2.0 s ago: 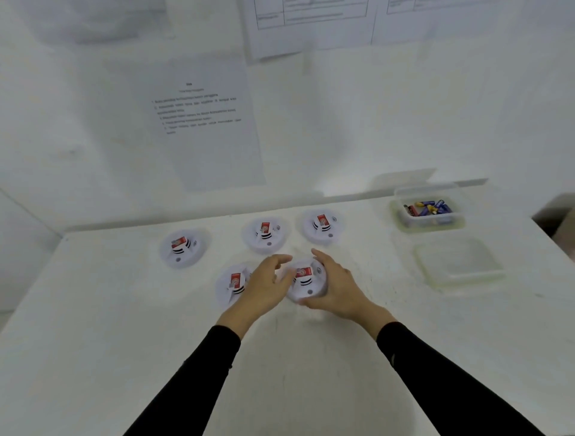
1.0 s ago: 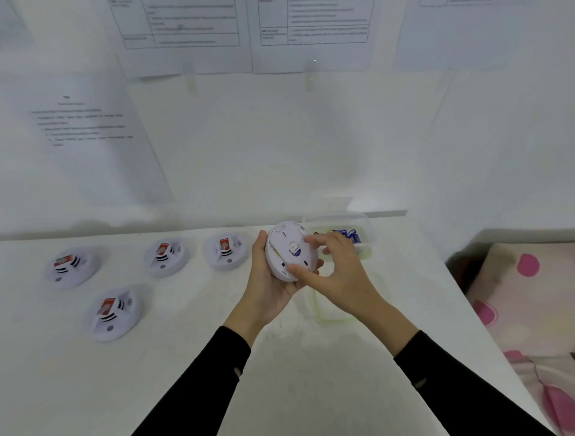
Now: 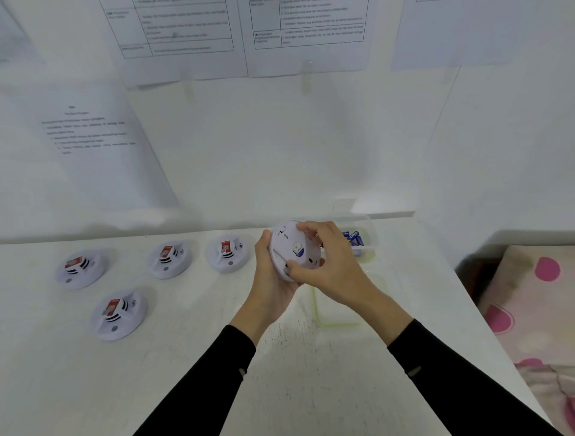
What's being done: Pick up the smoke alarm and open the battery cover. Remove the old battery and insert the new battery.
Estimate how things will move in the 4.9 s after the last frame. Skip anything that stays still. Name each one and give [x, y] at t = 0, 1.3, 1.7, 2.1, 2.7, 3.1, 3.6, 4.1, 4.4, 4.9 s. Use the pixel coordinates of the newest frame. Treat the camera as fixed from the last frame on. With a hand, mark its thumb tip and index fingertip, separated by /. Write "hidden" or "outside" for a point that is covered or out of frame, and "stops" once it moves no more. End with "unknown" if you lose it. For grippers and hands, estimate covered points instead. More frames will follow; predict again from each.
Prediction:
round white smoke alarm: [295, 251] [230, 239] [179, 261] [237, 254] [319, 264] [318, 262] [325, 262] [328, 261] [322, 260] [300, 256]
white plastic battery cover: [298, 249] [283, 301] [246, 313] stops
blue and yellow battery: hidden [243, 247] [196, 266] [250, 260] [332, 273] [332, 272] [338, 273] [340, 273] [343, 263] [356, 298]
blue and yellow battery: hidden [237, 242] [188, 262] [243, 256] [325, 268] [325, 266] [331, 267] [333, 267] [329, 265] [306, 258]
left hand: [270, 232]/[306, 233] [202, 228]/[239, 224] [151, 251]/[190, 239] [212, 239]/[251, 234] [294, 242]/[330, 246] [294, 243]/[324, 242] [302, 244]/[322, 232] [309, 241]/[320, 232] [297, 243]/[325, 242] [275, 242]/[301, 240]
right hand: [287, 265]/[296, 228] [278, 322]/[279, 282] [244, 325]/[244, 296] [293, 258]/[287, 246] [354, 266]/[348, 258] [351, 264]/[346, 258] [353, 263]/[345, 263] [363, 259]/[352, 262] [336, 262]/[346, 261] [360, 288]/[360, 287]

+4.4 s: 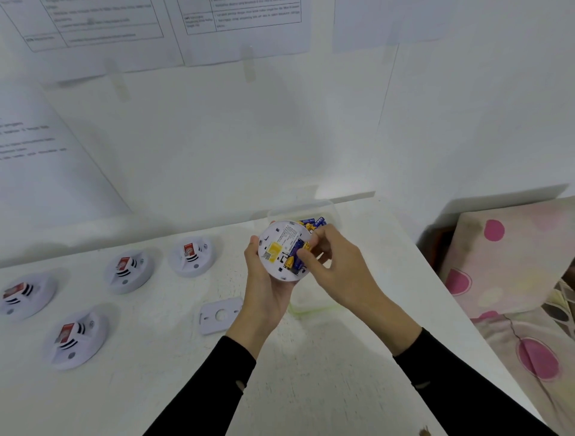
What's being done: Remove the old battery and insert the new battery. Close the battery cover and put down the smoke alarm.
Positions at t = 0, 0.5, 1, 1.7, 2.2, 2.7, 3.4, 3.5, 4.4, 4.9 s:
round white smoke alarm: [286, 251] [263, 249] [270, 249] [284, 251] [271, 251] [254, 257] [185, 302] [176, 307] [169, 316] [169, 316]
round white smoke alarm: [76, 339] [76, 339] [76, 339] [76, 339] [76, 339] [76, 339] [76, 339] [76, 339] [70, 335] [51, 323]
blue and yellow battery: [305, 251] [325, 283] hidden hidden hidden [308, 292] stops
blue and yellow battery: [294, 254] [271, 251] [279, 253] [292, 255] [288, 252] [310, 270] [333, 290] stops
left hand: [259, 237]/[288, 232] [236, 238]/[264, 233] [241, 238]/[275, 232] [258, 237]/[275, 226] [243, 241]/[274, 236] [236, 255]/[264, 240] [150, 291]/[190, 284] [144, 297]/[184, 293] [100, 337]/[60, 309] [14, 308]/[88, 291]
right hand: [298, 251]/[308, 249] [328, 272]/[328, 272] [285, 263]/[283, 245] [289, 271]/[294, 244] [303, 259]/[290, 244] [315, 273]/[325, 286] [207, 287]/[208, 278] [199, 299]/[199, 290] [183, 287]/[177, 283] [121, 301]/[107, 299]

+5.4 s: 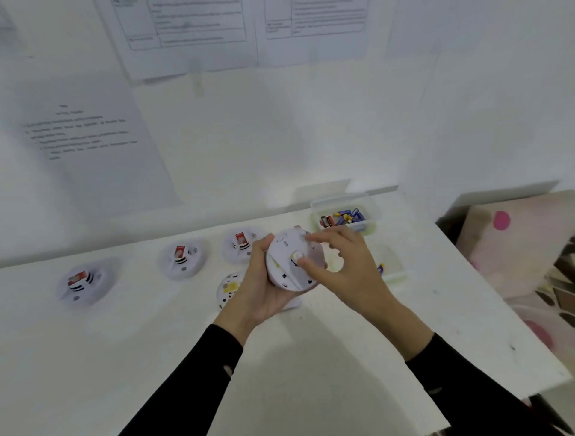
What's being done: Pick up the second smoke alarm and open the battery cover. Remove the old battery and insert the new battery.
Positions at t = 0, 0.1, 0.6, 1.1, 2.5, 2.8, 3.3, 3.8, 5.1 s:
round white smoke alarm: [295, 259] [314, 254] [353, 251] [316, 258] [72, 323] [111, 300] [211, 267] [284, 255] [324, 240]
white plastic battery cover: [291, 302] [291, 302] [291, 302] [330, 241] [157, 326] stops
black battery: hidden hidden hidden [331, 264] [68, 327] [106, 304] [207, 273] [300, 258] [380, 250]
black battery: hidden hidden hidden [327, 268] [99, 320] [137, 298] [230, 270] [300, 258] [335, 244]
left hand: [275, 235]/[307, 236] [295, 231]/[326, 233] [337, 230]/[359, 231] [294, 240]/[325, 236] [28, 315]/[85, 292] [77, 290]/[124, 269] [182, 253]/[214, 235] [256, 243]/[281, 227] [304, 228]/[325, 223]
right hand: [299, 261]/[305, 239] [308, 269]/[320, 232] [356, 267]/[351, 227] [339, 264]/[336, 225] [97, 299]/[101, 291] [106, 327]/[125, 283] [211, 293]/[225, 246] [292, 274]/[299, 234] [374, 238]/[374, 235]

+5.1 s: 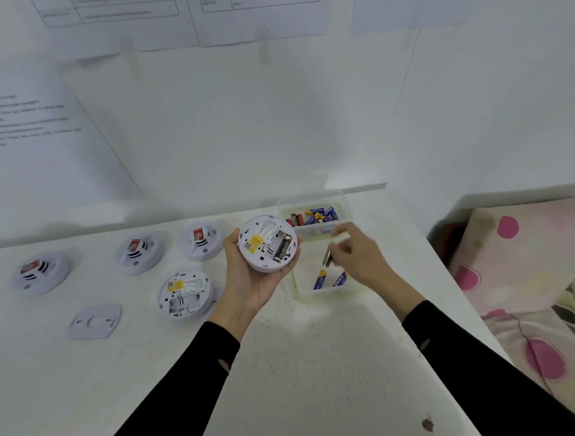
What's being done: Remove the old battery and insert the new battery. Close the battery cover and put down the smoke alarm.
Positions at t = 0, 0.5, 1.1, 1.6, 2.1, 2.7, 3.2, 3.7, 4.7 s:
round white smoke alarm: [268, 243] [270, 240] [275, 236] [281, 237] [283, 244] [271, 243] [232, 254] [73, 305] [45, 324]
round white smoke alarm: [40, 272] [40, 272] [40, 272] [40, 272] [40, 272] [40, 272] [40, 272] [40, 272] [51, 265]
black battery: [328, 257] [314, 281] [314, 281] [314, 281] [314, 281] [314, 281] hidden hidden hidden
black battery: [282, 247] [285, 245] [292, 242] [296, 245] [296, 252] [324, 256] hidden hidden hidden
left hand: [245, 228]/[275, 224] [248, 224]/[280, 220] [251, 220]/[280, 205] [258, 219]/[283, 204] [263, 226]/[288, 215] [248, 225]/[278, 221] [201, 238]/[234, 232] [24, 290]/[77, 281] [51, 275]/[30, 254]
right hand: [330, 243]/[331, 239] [297, 241]/[298, 227] [291, 252]/[302, 219] [320, 242]/[307, 231] [307, 237]/[308, 244] [326, 245]/[331, 244] [263, 247]/[273, 235] [40, 344]/[64, 268] [3, 351]/[28, 288]

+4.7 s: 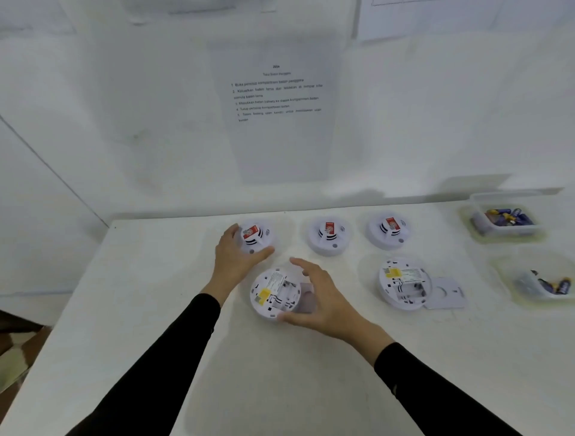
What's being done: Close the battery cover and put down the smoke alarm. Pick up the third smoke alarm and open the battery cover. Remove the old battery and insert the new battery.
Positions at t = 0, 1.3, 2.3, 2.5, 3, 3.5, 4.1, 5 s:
round white smoke alarm: [255, 238] [541, 255] [474, 249] [481, 252] [538, 254] [540, 254] [528, 248] [515, 246]
white plastic battery cover: hidden outside [540, 347] [559, 350] stops
black battery: hidden hidden [482, 250] [489, 253] [549, 256] outside [565, 249] [537, 270]
blue and yellow battery: hidden hidden [485, 251] [493, 254] [552, 258] [555, 259] [543, 255] [528, 249]
left hand: [275, 248]/[238, 226] [533, 227]/[546, 231] [473, 230]/[475, 230] [478, 233]/[483, 232] [518, 230]/[551, 221] [523, 230]/[553, 228] [503, 227]/[553, 230] [504, 226]/[527, 227]
right hand: [279, 315]/[290, 259] [573, 277]/[555, 230] [542, 365]/[502, 316] [561, 335]/[539, 314] outside outside outside/[561, 264] outside/[568, 238]

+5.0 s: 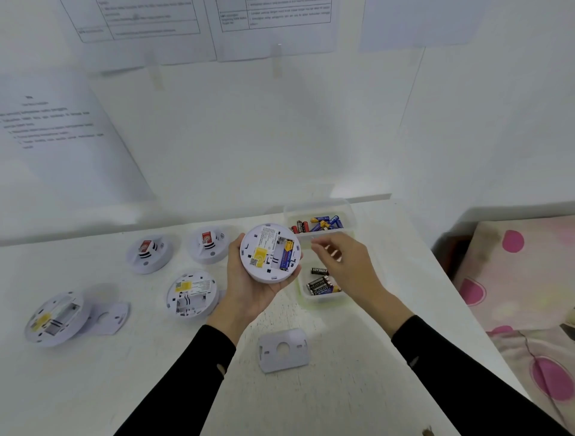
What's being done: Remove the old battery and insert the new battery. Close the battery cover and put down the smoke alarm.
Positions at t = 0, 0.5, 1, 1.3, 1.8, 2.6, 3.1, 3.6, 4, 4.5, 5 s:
round white smoke alarm: [270, 253] [270, 253] [279, 258] [282, 260] [262, 254] [254, 257] [196, 272] [36, 260] [47, 256] [57, 261] [52, 260]
white plastic battery cover: [283, 350] [283, 350] [283, 350] [283, 350] [283, 350] [283, 352] [257, 333] [95, 276] [82, 262] [88, 261] [87, 262]
blue and yellow battery: [287, 254] [288, 255] [293, 263] [296, 266] [324, 260] [332, 266] stops
left hand: [249, 235]/[282, 234] [248, 231]/[281, 225] [256, 236]/[287, 227] [259, 237]/[291, 230] [236, 239]/[265, 229] [229, 244]/[258, 235] [168, 262]/[210, 251] [2, 254]/[42, 247] [19, 248]/[38, 261] [32, 251]/[33, 274] [20, 247]/[36, 243]
right hand: [315, 244]/[313, 242] [302, 244]/[297, 238] [301, 247]/[301, 251] [291, 251]/[307, 254] [331, 254]/[330, 254] [282, 360]/[275, 337] [266, 349]/[255, 325] [101, 293]/[101, 272] [87, 273]/[90, 262] [87, 267]/[93, 253] [124, 275]/[135, 230]

